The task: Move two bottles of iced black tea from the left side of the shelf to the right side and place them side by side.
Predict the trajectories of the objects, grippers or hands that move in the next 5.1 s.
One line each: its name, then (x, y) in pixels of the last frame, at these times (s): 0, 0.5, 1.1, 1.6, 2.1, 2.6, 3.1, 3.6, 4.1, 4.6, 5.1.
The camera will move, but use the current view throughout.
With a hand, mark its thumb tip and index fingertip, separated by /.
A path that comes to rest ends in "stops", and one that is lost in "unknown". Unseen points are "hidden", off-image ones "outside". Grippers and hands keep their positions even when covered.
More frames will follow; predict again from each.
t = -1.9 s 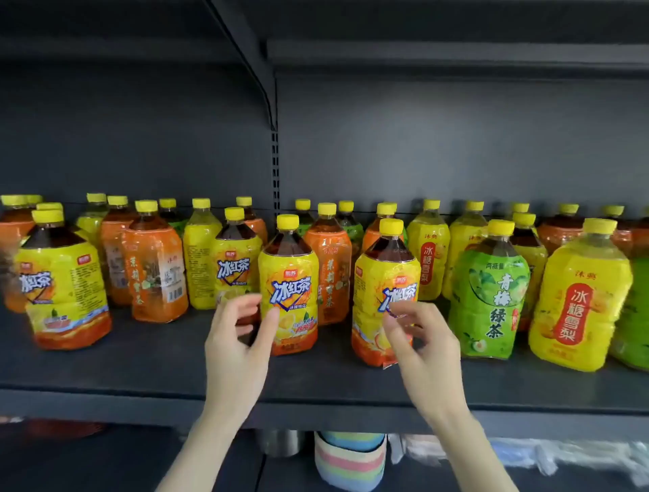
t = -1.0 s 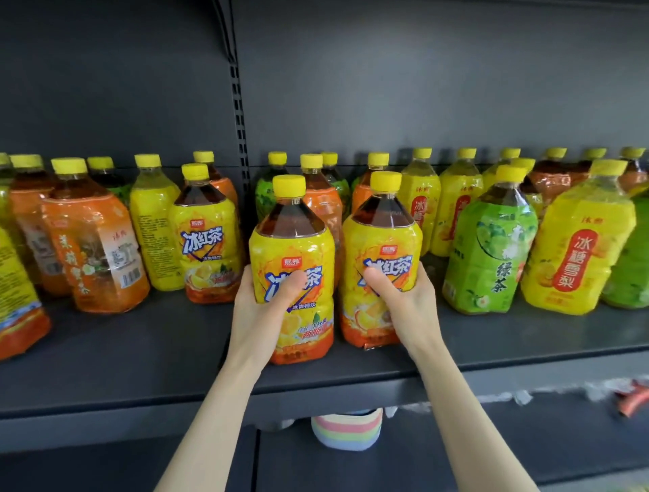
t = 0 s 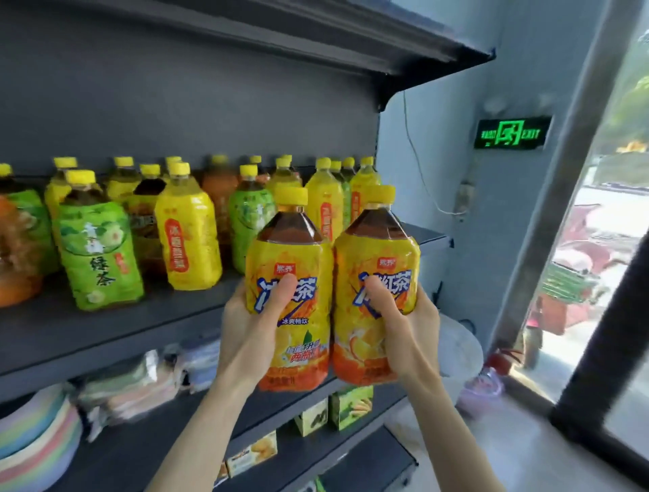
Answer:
iced black tea bottle: (290, 292) (420, 223) (463, 206) (422, 196) (396, 190) (391, 190) (393, 177) stops
iced black tea bottle: (375, 289) (474, 225) (492, 204) (451, 196) (434, 195) (427, 196) (403, 199) (399, 198) (397, 198) (396, 198) (401, 196)
left hand: (293, 280)/(288, 268) (424, 210)/(417, 207) (472, 196)/(454, 196) (433, 184)/(405, 185) (403, 184)/(385, 184) (395, 183)/(381, 181) (394, 183)/(403, 186) (395, 183)/(394, 184) (415, 190)/(396, 177) (413, 191)/(394, 178) (414, 194)/(402, 186)
right hand: (369, 284)/(369, 277) (475, 218)/(470, 223) (501, 197)/(489, 202) (460, 188)/(451, 194) (443, 187)/(433, 192) (433, 191)/(429, 193) (421, 191)/(409, 191) (415, 193)/(406, 186) (410, 210)/(405, 186) (414, 205)/(405, 186) (422, 200)/(419, 185)

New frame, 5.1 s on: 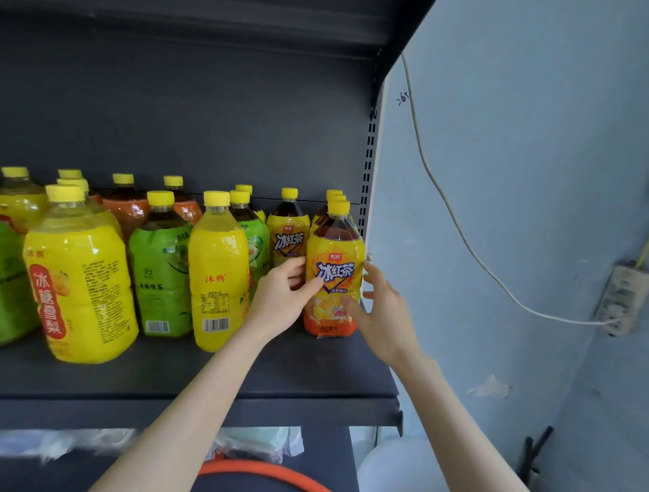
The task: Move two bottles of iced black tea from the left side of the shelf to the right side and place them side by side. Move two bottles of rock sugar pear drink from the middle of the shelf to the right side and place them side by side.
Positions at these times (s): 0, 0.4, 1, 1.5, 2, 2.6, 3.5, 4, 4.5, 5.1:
yellow pear drink bottle: (81, 279) (81, 279) (81, 285) (85, 287) (73, 292) outside outside outside outside outside
yellow pear drink bottle: (219, 274) (219, 274) (208, 278) (165, 292) (120, 298) outside outside outside outside outside
left hand: (323, 279)/(313, 256) (224, 284)/(229, 288) (74, 302)/(47, 274) (63, 317)/(76, 286) (29, 294)/(62, 273) outside outside outside outside outside
right hand: (340, 294)/(357, 260) (291, 288)/(290, 283) (173, 295)/(250, 266) (146, 318)/(213, 273) (131, 300)/(170, 289) outside outside outside outside outside

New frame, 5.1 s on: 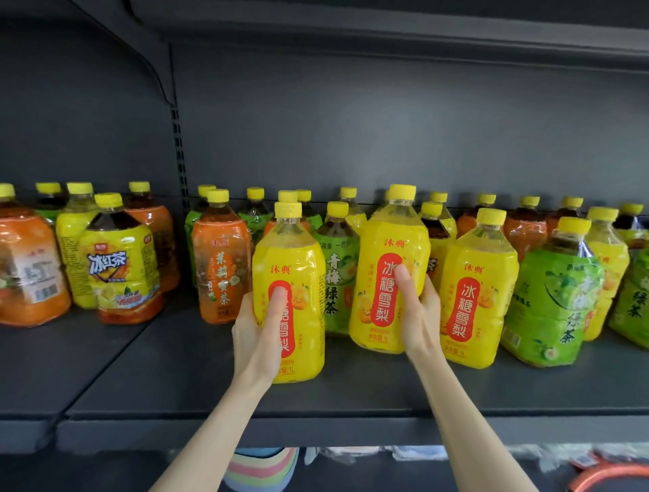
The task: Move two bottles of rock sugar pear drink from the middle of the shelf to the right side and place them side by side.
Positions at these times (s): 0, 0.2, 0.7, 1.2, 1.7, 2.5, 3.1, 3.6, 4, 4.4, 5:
yellow pear drink bottle: (289, 296) (299, 295) (300, 296) (303, 295) (303, 293) (331, 296) (356, 281) (352, 275) stops
yellow pear drink bottle: (389, 274) (393, 266) (368, 272) (357, 266) (346, 258) (337, 222) stops
green plum tea bottle: (338, 271) (338, 271) (338, 271) (338, 271) (338, 271) (338, 271) (295, 270) stops
left hand: (281, 284)/(281, 280) (293, 287)/(289, 282) (292, 295)/(289, 282) (298, 291)/(291, 278) (296, 286)/(290, 275) (308, 292)/(313, 282) (316, 278)/(266, 244) (303, 277)/(262, 243) (302, 276)/(261, 243) (303, 277)/(261, 243) (288, 290)/(263, 255)
right hand: (397, 268)/(396, 260) (397, 262)/(402, 253) (370, 270)/(377, 259) (357, 266)/(366, 251) (348, 258)/(361, 242) (352, 290)/(355, 262) (359, 288)/(378, 253) (355, 280)/(375, 250) (354, 282)/(375, 251) (354, 279)/(376, 249) (357, 287)/(380, 266)

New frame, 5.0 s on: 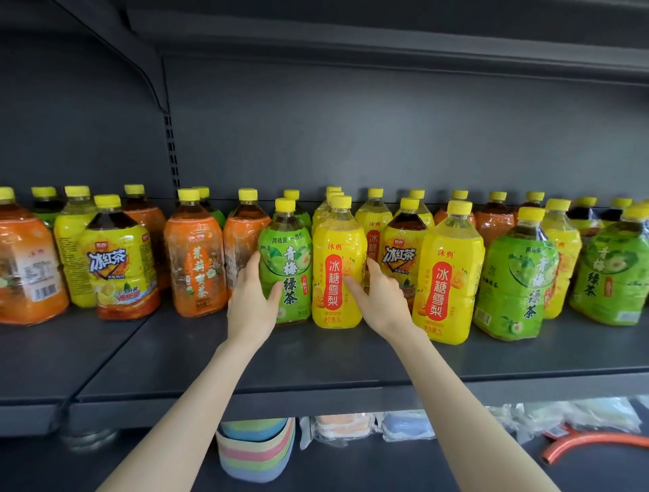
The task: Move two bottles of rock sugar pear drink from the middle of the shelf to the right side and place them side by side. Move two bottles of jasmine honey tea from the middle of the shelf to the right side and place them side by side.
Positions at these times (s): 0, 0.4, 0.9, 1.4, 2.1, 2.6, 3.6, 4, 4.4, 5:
orange jasmine honey tea bottle: (196, 256) (196, 256) (196, 256) (194, 256) (130, 274) (126, 282) (416, 480) outside outside (621, 278)
orange jasmine honey tea bottle: (245, 243) (245, 243) (245, 243) (234, 251) (207, 262) (187, 288) outside outside outside outside
left hand: (281, 279)/(257, 248) (261, 282)/(266, 282) (165, 264)/(167, 261) (192, 229)/(170, 199) (110, 243)/(109, 207) (97, 284)/(102, 261) outside/(412, 443) outside outside outside/(606, 256)
right hand: (345, 274)/(365, 255) (338, 265)/(339, 266) (240, 251)/(242, 252) (216, 215)/(244, 188) (183, 200)/(216, 186) (155, 274)/(191, 258) outside outside outside outside

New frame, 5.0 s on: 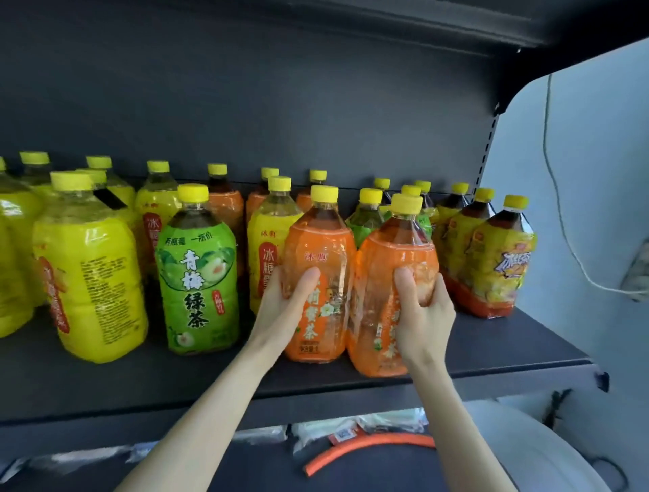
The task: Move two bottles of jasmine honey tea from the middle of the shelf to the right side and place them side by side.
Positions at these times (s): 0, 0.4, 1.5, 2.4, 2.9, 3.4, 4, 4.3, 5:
orange jasmine honey tea bottle: (318, 278) (329, 273) (323, 246) (321, 239) (321, 239) (319, 214) stops
orange jasmine honey tea bottle: (393, 290) (401, 284) (396, 282) (398, 280) (397, 280) (395, 285) (328, 277) (317, 266) (333, 256)
green plum tea bottle: (365, 221) (365, 221) (365, 221) (365, 221) (365, 221) (365, 221) (365, 221) (372, 260) (391, 267)
left hand: (322, 266)/(307, 251) (328, 265)/(321, 254) (324, 234)/(297, 230) (319, 230)/(297, 224) (318, 230)/(296, 225) (315, 235)/(302, 231) (343, 263)/(305, 236) (323, 252)/(295, 227) (344, 243)/(304, 229)
right hand: (405, 271)/(401, 270) (413, 268)/(409, 261) (407, 264)/(408, 257) (408, 263)/(411, 255) (407, 264)/(410, 253) (419, 269)/(419, 262) (383, 239)/(411, 224) (358, 250)/(399, 220) (385, 259)/(423, 225)

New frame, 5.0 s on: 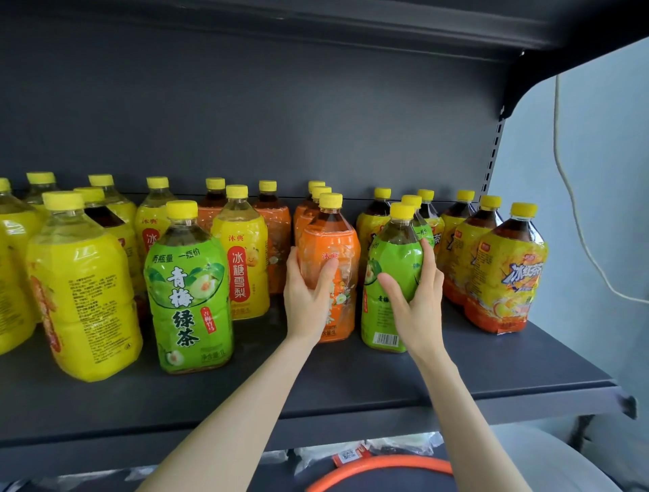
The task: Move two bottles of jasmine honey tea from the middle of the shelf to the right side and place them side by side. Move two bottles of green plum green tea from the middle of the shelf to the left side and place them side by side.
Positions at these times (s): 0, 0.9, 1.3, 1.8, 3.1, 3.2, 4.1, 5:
green plum tea bottle: (391, 281) (392, 281) (401, 286) (411, 288) outside outside outside outside
green plum tea bottle: (423, 233) (423, 233) (423, 233) (436, 260) outside outside outside outside
left hand: (337, 257)/(299, 243) (333, 266)/(292, 253) (418, 273)/(374, 241) (425, 277)/(378, 238) outside unknown
right hand: (382, 274)/(423, 237) (382, 272)/(422, 233) (448, 251)/(450, 235) (419, 249)/(430, 228) (20, 428)/(74, 370) outside outside outside

